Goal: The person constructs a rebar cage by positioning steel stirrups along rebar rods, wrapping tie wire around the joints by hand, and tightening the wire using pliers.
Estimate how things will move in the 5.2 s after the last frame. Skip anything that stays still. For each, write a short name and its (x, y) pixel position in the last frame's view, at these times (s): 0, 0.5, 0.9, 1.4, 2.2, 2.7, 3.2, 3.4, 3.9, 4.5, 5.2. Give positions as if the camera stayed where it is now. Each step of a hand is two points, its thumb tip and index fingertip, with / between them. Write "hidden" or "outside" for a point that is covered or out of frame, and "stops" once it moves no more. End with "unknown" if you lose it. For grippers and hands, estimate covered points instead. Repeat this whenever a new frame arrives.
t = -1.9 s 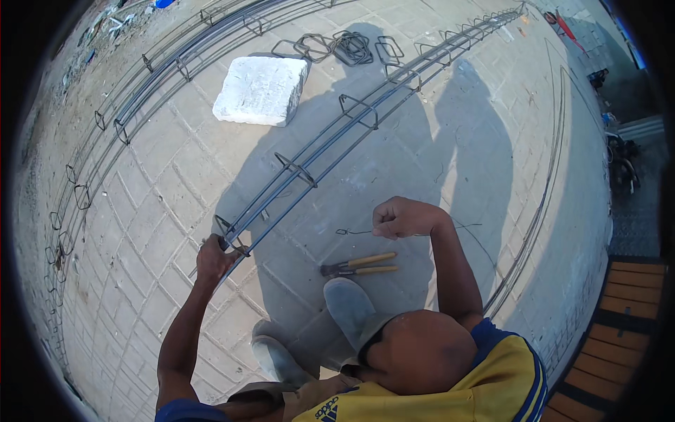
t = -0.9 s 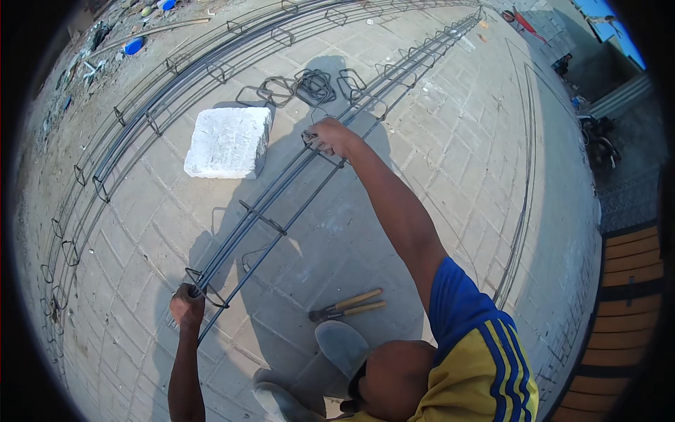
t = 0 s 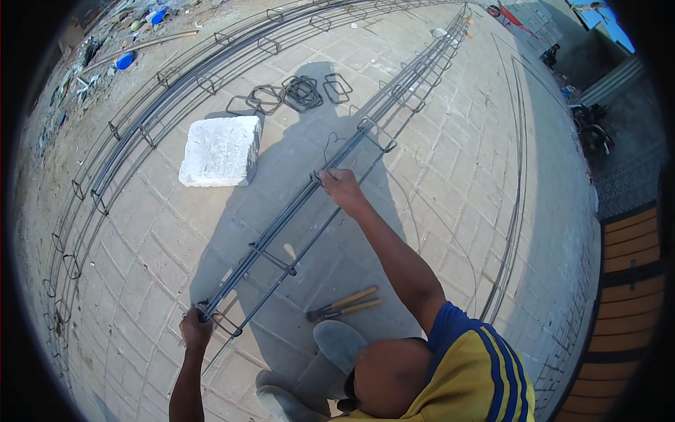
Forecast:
long rebar cage with stirrups: (322, 195) (311, 185) (306, 201) (307, 196) (273, 243) (270, 250) (301, 202) (321, 186) stops
thin tie wire: (326, 156) (340, 205) (354, 252) (376, 270) hidden hidden (339, 198) (361, 187) (367, 198) (373, 211) (371, 207)
left hand: (216, 309)/(201, 311) (202, 306)/(184, 292) (221, 305)/(217, 305) (223, 320)/(221, 312) (211, 353)/(208, 347) (209, 358)/(208, 351) (226, 359)/(219, 348) (227, 338)/(227, 333) (227, 340)/(227, 342) (204, 326)/(197, 314) (200, 326)/(197, 326)
right hand: (318, 169)/(324, 185) (321, 158)/(319, 169) (319, 202)/(313, 209) (362, 226)/(352, 226) (306, 215)/(301, 210) (309, 220)/(305, 216) (297, 237)/(296, 236) (302, 230)/(300, 228) (299, 233)/(299, 231) (302, 233)/(303, 230) (297, 229)/(300, 226)

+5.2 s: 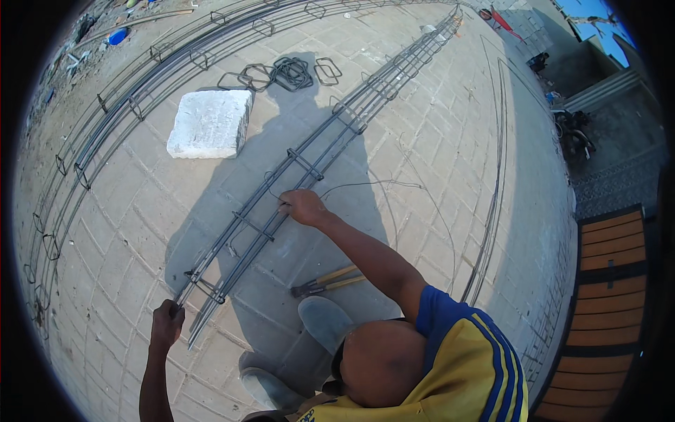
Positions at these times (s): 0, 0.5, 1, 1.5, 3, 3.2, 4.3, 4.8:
long rebar cage with stirrups: (305, 166) (285, 190) (282, 195) (290, 190) (312, 168) (284, 181) (257, 229) (257, 228)
thin tie wire: (353, 185) (336, 218) (310, 205) (287, 172) (375, 202) (353, 206) hidden (331, 220)
left hand: (178, 309)/(175, 309) (208, 328)/(211, 322) (211, 329)/(210, 324) (201, 302)/(195, 292) (187, 291)/(181, 291) (173, 318)/(165, 310) (203, 351)/(196, 345) (197, 351)/(194, 349)
right hand: (279, 205)/(281, 202) (295, 176)/(291, 177) (273, 150)/(266, 157) (282, 129)/(276, 125) (297, 209)/(296, 208) (284, 213)/(283, 209) (292, 206)/(289, 203) (287, 213)/(286, 207)

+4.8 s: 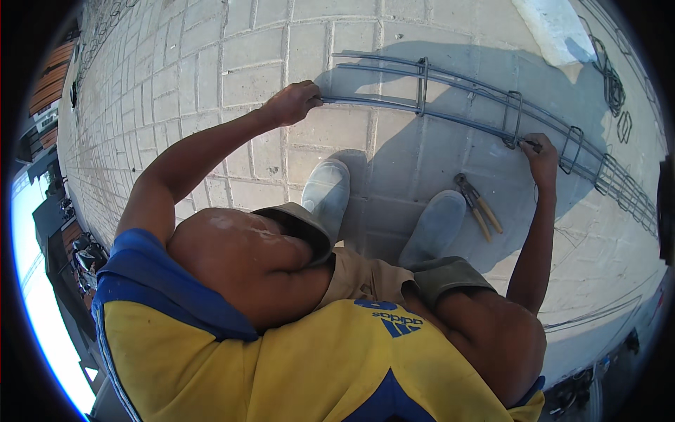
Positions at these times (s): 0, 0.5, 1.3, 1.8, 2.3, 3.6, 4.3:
thin tie wire: (535, 190) (535, 213) (538, 128) (472, 92) (468, 132) (420, 168) (417, 161)
left hand: (321, 99)/(319, 95) (482, 119)/(500, 65) (453, 85)/(467, 74) outside outside (436, 90)/(416, 87) (399, 112)/(402, 98)
right hand: (526, 141)/(529, 137) (585, 155)/(568, 141) (538, 136)/(532, 125) (446, 152)/(434, 121) (483, 201)/(480, 172) (429, 172)/(418, 162) (417, 162)/(409, 157)

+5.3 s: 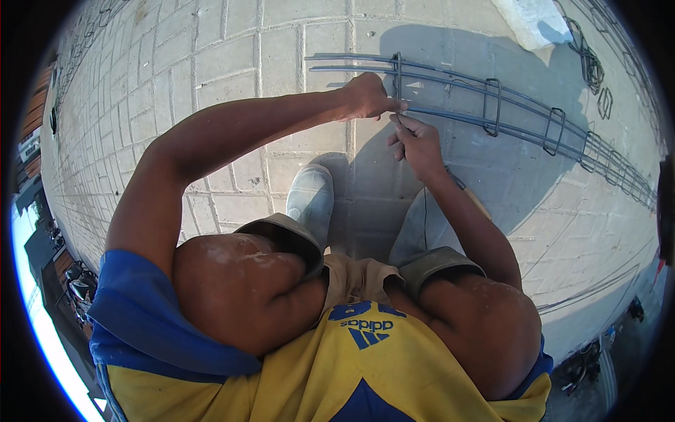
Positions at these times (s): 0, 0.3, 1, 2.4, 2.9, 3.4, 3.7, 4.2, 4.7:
long rebar cage with stirrups: (491, 107) (493, 108) (502, 112) (495, 123) (507, 130) (491, 122) (496, 96) (496, 95) (501, 98)
thin tie wire: (424, 195) (424, 195) (526, 113) (474, 154) (455, 212) (439, 193) (440, 166) (441, 164) (451, 162)
yellow-handled pliers: (465, 190) (465, 190) (465, 190) (465, 190) (465, 190) (463, 195) (475, 190) (467, 125) (447, 126)
left hand: (406, 108)/(379, 110) (411, 105)/(393, 106) (409, 108)/(393, 105) (408, 130)/(397, 130) (413, 128)/(399, 134) (413, 119)/(396, 124) (416, 88)/(396, 94) (419, 87)/(402, 92) (426, 88)/(411, 97)
right hand: (399, 125)/(390, 119) (398, 118)/(391, 120) (414, 98)/(421, 95) (428, 140)/(433, 148) (494, 268)/(496, 270) (469, 222)/(483, 199) (483, 219)/(491, 198) (489, 164)/(488, 151) (474, 174)/(474, 152)

